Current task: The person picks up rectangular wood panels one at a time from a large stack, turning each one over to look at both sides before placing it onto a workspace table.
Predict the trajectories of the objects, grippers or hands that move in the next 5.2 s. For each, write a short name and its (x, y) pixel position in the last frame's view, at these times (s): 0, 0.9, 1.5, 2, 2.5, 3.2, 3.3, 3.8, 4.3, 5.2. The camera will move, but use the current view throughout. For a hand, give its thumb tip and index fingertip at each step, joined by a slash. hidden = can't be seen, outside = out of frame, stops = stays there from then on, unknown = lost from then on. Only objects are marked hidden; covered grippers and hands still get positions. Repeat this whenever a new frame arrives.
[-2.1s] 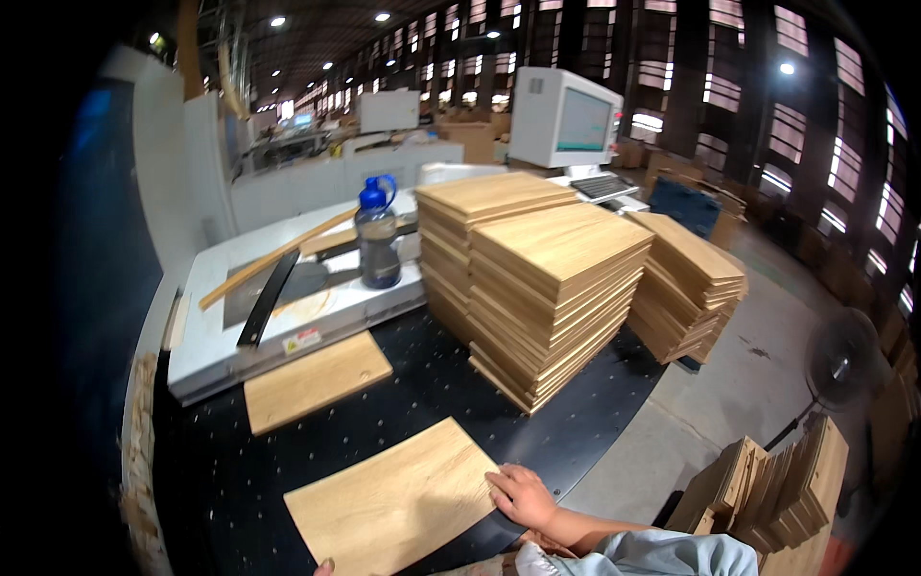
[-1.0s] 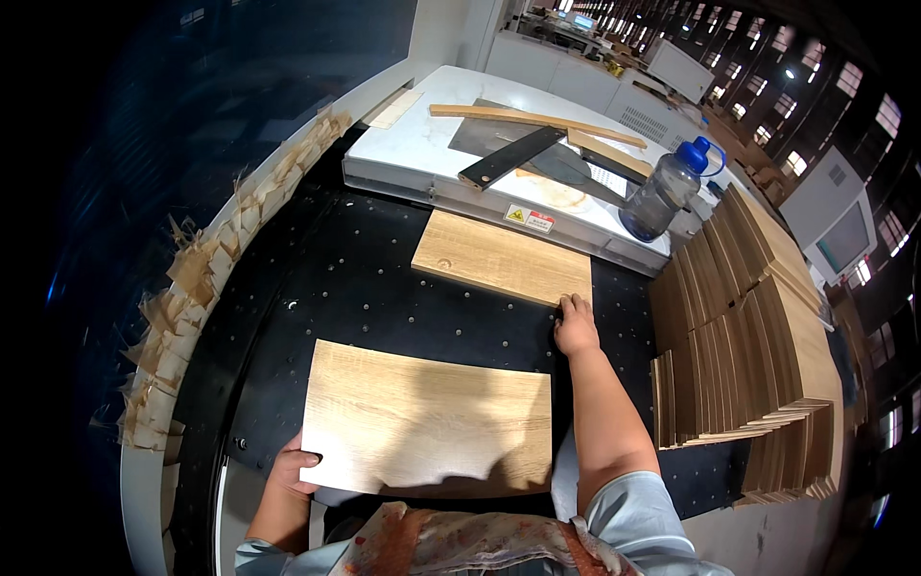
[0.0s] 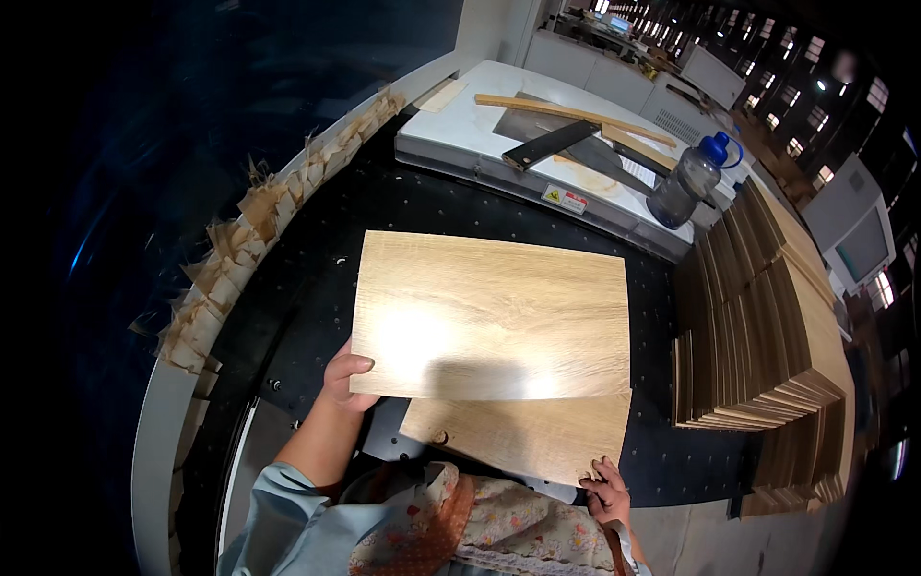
plain light wood panel: (492, 315) (502, 305) (517, 364) (525, 363) (531, 392) (537, 387) (544, 388) (547, 382) (535, 352) (475, 274)
light wood panel with drilled hinge holes: (518, 429) (507, 405) stops
left hand: (367, 363)/(393, 313) (395, 337)/(422, 287) (377, 344)/(390, 320) (368, 340)/(376, 313) (362, 300)/(381, 283) (341, 304)/(380, 276) (343, 324)/(374, 281) (363, 337)/(400, 316) (418, 345)/(440, 289) (450, 295)/(464, 294)
right hand: (594, 493)/(583, 483) (623, 445)/(630, 428) (633, 430)/(627, 399) (637, 431)/(631, 400) (653, 415)/(663, 383) (677, 396)/(652, 372) (675, 394)/(649, 372) (683, 386)/(658, 363) (621, 448)/(617, 417) (537, 317)/(530, 310)

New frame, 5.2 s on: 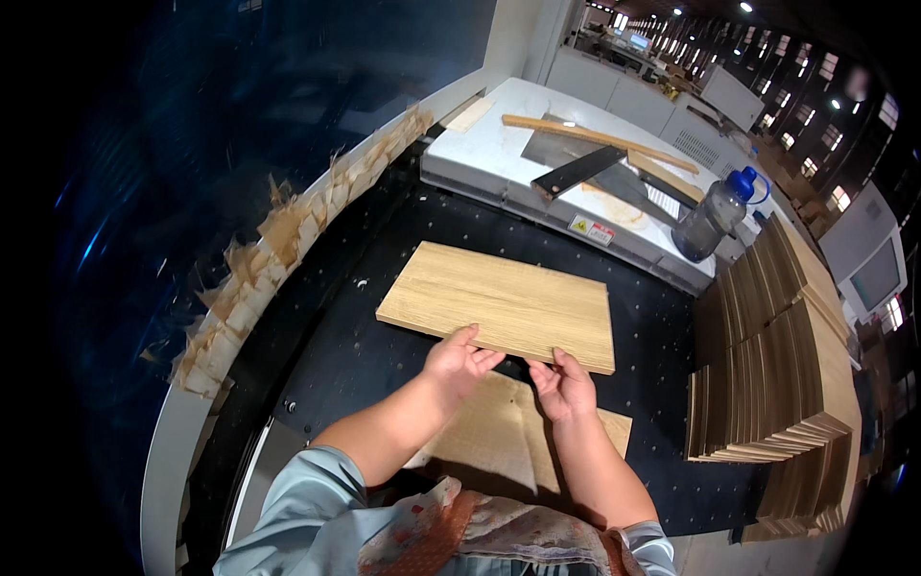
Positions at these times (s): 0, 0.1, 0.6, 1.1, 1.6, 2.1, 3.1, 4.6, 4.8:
plain light wood panel: (499, 305) (493, 292) (455, 231) (444, 221) (445, 219) (448, 219) (453, 218) hidden hidden
left hand: (473, 326)/(487, 325) (464, 303)/(475, 304) (519, 303)/(509, 268) (519, 279)/(509, 250) (510, 277)/(496, 244) unknown
right hand: (560, 352)/(553, 344) (557, 341)/(547, 335) (664, 477)/(669, 469) (644, 498)/(655, 486) (645, 499)/(654, 488) (644, 499)/(652, 490) (638, 495)/(648, 488) stops

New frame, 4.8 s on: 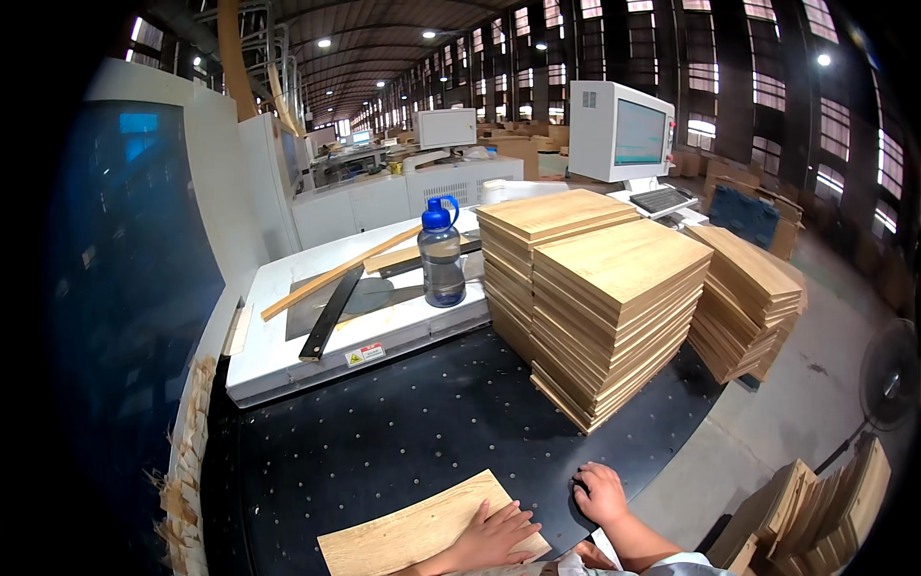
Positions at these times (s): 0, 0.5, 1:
left hand: (533, 554)/(537, 524) (514, 555)/(527, 521) (504, 551)/(521, 533)
right hand: (578, 489)/(579, 478) (568, 493)/(569, 478) (560, 497)/(560, 484)

